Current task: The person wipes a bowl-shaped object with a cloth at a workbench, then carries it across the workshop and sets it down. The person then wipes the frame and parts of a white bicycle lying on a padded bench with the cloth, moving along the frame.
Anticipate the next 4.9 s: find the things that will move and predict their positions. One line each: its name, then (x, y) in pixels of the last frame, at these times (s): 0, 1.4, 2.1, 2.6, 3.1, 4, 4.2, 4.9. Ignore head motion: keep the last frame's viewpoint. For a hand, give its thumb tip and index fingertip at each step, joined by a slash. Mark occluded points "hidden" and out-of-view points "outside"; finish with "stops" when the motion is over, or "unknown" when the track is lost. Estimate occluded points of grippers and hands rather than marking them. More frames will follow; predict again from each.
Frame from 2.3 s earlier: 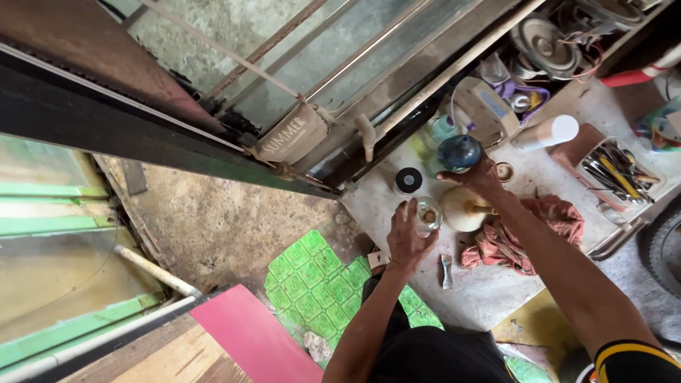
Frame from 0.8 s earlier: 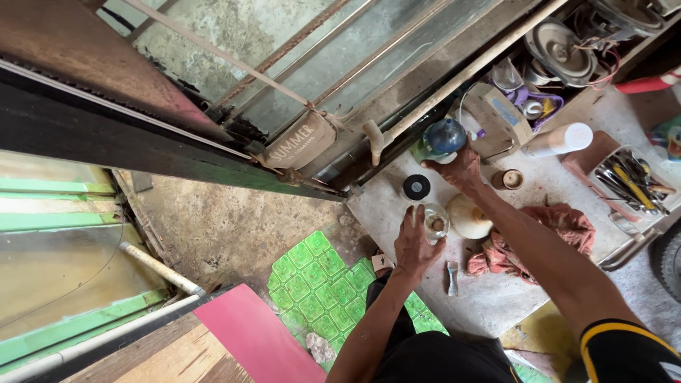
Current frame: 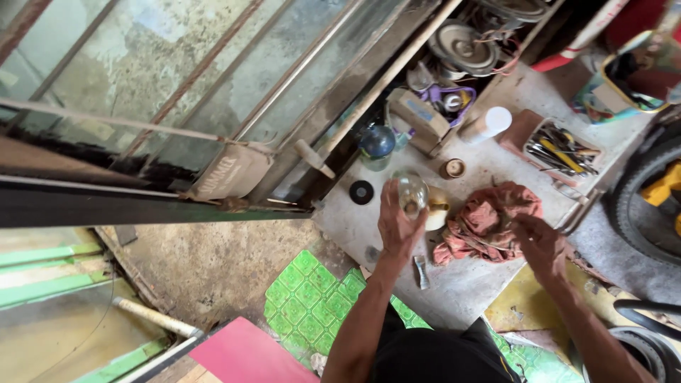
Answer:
clear glass bottle: (410, 198) (431, 151) (437, 155) stops
reddish cloth rag: (487, 223) (515, 226) (554, 237) (545, 256) (533, 221) (563, 257) (561, 252) (529, 244)
left hand: (427, 211)/(393, 179) (450, 166)/(415, 133) (533, 214)/(530, 220) (558, 212)/(540, 224) (584, 226)/(572, 211) (582, 223)/(587, 230) (566, 213)/(580, 225) (509, 196)/(552, 205)
right hand: (515, 227)/(518, 216) (553, 218)/(547, 217) (630, 197)/(624, 181) (575, 213)/(575, 228) (576, 217)/(553, 220) (603, 207)/(610, 181) (589, 229)/(600, 195) (535, 240)/(535, 220)

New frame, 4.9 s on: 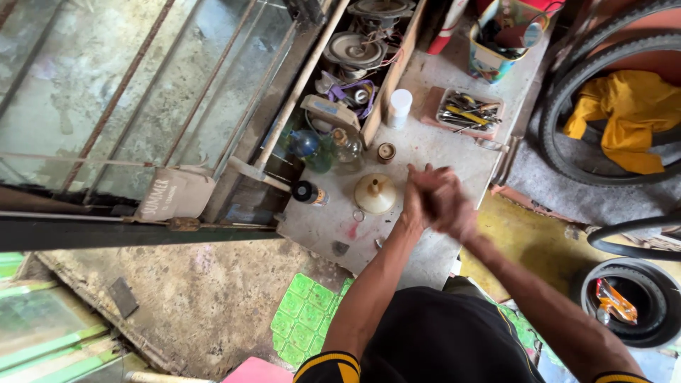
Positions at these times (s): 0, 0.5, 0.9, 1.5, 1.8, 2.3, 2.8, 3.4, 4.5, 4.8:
reddish cloth rag: (434, 195) (450, 196) (456, 195) (445, 203) (445, 200) (449, 209) (458, 194) (438, 180) (431, 200) (447, 187)
yellowish plastic funnel: (375, 193) (375, 193) (375, 193) (375, 193) (374, 191) (384, 195) (399, 182) (398, 173) (381, 167) (383, 168)
left hand: (405, 160)/(446, 159) (407, 184)/(432, 187) (450, 197)/(441, 180) (445, 192)/(445, 190) (397, 192)/(381, 194) (381, 180)/(372, 185) (370, 153)/(387, 153) (370, 149)/(387, 150) (349, 140)/(361, 146) (351, 145)/(374, 142)
right hand: (439, 191)/(437, 175) (477, 170)/(460, 171) (461, 164)/(456, 156) (454, 194)/(448, 198) (467, 186)/(464, 185) (478, 200)/(472, 199) (471, 185)/(468, 179) (412, 202)/(397, 188) (456, 178)/(447, 186) (480, 186)/(465, 179)

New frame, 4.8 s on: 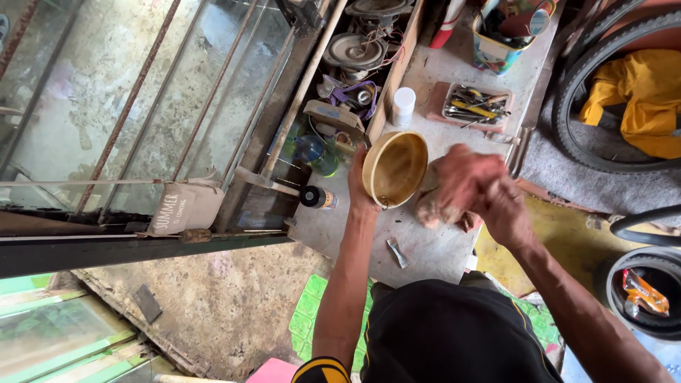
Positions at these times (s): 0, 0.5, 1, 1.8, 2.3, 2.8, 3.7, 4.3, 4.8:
reddish cloth rag: (460, 186) (456, 189) (445, 203) (445, 203) (440, 192) (449, 198) (440, 188) (444, 200) (434, 197)
yellowish plastic funnel: (394, 169) (409, 177) (411, 171) (410, 171) (412, 171) (404, 162) (411, 168) (411, 171) (396, 170)
left hand: (358, 148)/(382, 143) (382, 156)/(397, 155) (386, 149)/(396, 151) (381, 150)/(394, 156) (386, 145)/(403, 154) (380, 143)/(409, 144) (387, 147)/(416, 147) (394, 147)/(408, 152) (370, 140)/(400, 141)
right hand: (495, 184)/(479, 176) (412, 202)/(400, 189) (410, 184)/(401, 182) (408, 207)/(405, 208) (424, 224)/(417, 210) (399, 207)/(400, 190) (401, 224)/(397, 195) (413, 229)/(406, 191) (458, 203)/(443, 188)

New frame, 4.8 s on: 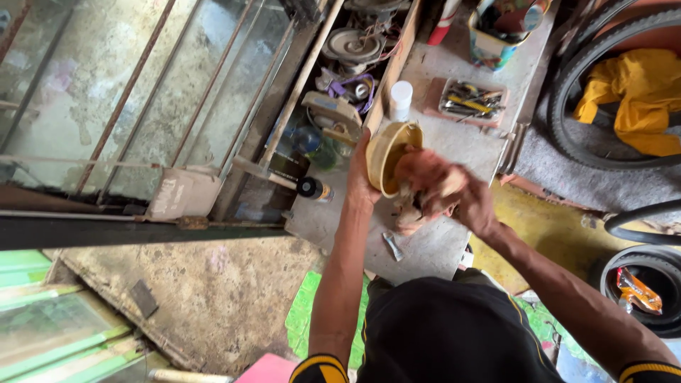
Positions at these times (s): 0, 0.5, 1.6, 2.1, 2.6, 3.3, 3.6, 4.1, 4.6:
reddish cloth rag: (428, 186) (420, 184) (445, 189) (438, 174) (436, 197) (440, 198) (432, 200) (442, 192) (437, 196)
yellowish plastic funnel: (390, 157) (398, 153) (400, 150) (403, 158) (406, 158) (398, 155) (399, 153) (403, 160) (410, 169)
left hand: (366, 130)/(395, 131) (373, 131)/(400, 136) (373, 135)/(408, 142) (378, 137)/(403, 136) (380, 139)/(398, 137) (373, 138)/(389, 139) (372, 140)/(392, 148) (374, 144)/(397, 144) (385, 151)/(406, 152)
right hand: (452, 192)/(437, 178) (432, 194)/(427, 171) (401, 192)/(402, 187) (430, 176)/(426, 181) (417, 179)/(415, 173) (409, 192)/(399, 184) (410, 178)/(398, 177) (405, 195)/(393, 177) (414, 186)/(400, 169)

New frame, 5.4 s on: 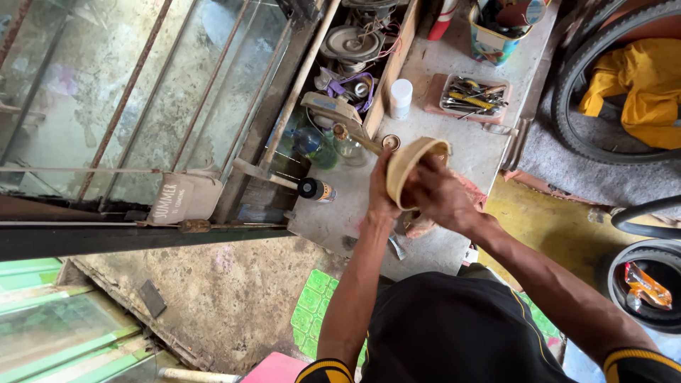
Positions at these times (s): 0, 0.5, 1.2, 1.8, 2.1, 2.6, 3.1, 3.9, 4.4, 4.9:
reddish cloth rag: (438, 197) (434, 211) (435, 213) (428, 183) (425, 185) (444, 192) (422, 197) (439, 201) (437, 195) (435, 201)
yellowish plastic funnel: (410, 168) (418, 172) (417, 179) (405, 173) (401, 175) (412, 173) (395, 174) (406, 174) (404, 171) (415, 154)
left hand: (384, 149)/(405, 148) (396, 152)/(420, 155) (399, 152)/(423, 156) (387, 147)/(409, 151) (381, 150)/(402, 150) (391, 146)/(417, 146) (370, 144)/(395, 142) (383, 146)/(407, 154) (376, 145)/(390, 144) (361, 158)/(372, 140)
right hand: (417, 179)/(408, 172) (423, 195)/(413, 186) (420, 187)/(411, 187) (401, 195)/(395, 174) (400, 202)/(383, 183) (399, 194)/(392, 175) (422, 212)/(411, 200) (399, 207)/(394, 195) (444, 168)/(426, 165) (454, 161)/(451, 158)

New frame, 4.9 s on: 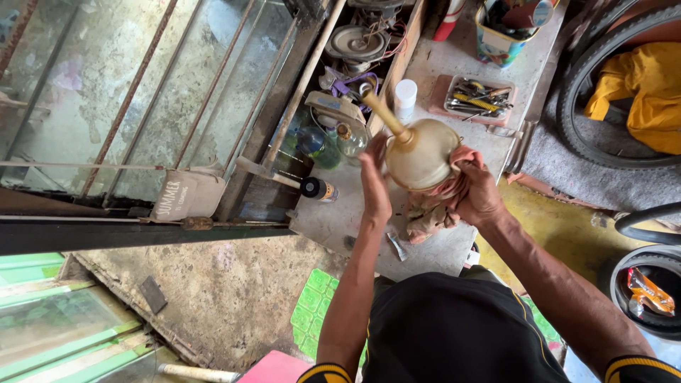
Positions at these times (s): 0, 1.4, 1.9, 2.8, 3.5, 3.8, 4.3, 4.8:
reddish cloth rag: (438, 202) (442, 173) (427, 183) (429, 177) (430, 179) (432, 183) (467, 177) (441, 176)
yellowish plastic funnel: (419, 154) (423, 176) (418, 183) (414, 178) (416, 176) (410, 171) (377, 155) (400, 156)
left hand: (364, 157)/(375, 140) (434, 192)/(429, 185) (426, 186)/(428, 171) (427, 175)/(431, 179) (424, 186)/(424, 181) (417, 181)/(416, 195) (388, 179)/(388, 172) (413, 192)/(413, 181)
right hand: (458, 162)/(455, 159) (435, 137)/(424, 149) (425, 156)/(416, 157) (425, 161)/(418, 151) (428, 163)/(428, 163) (427, 156)/(433, 162) (521, 125)/(505, 131) (430, 186)/(415, 187)

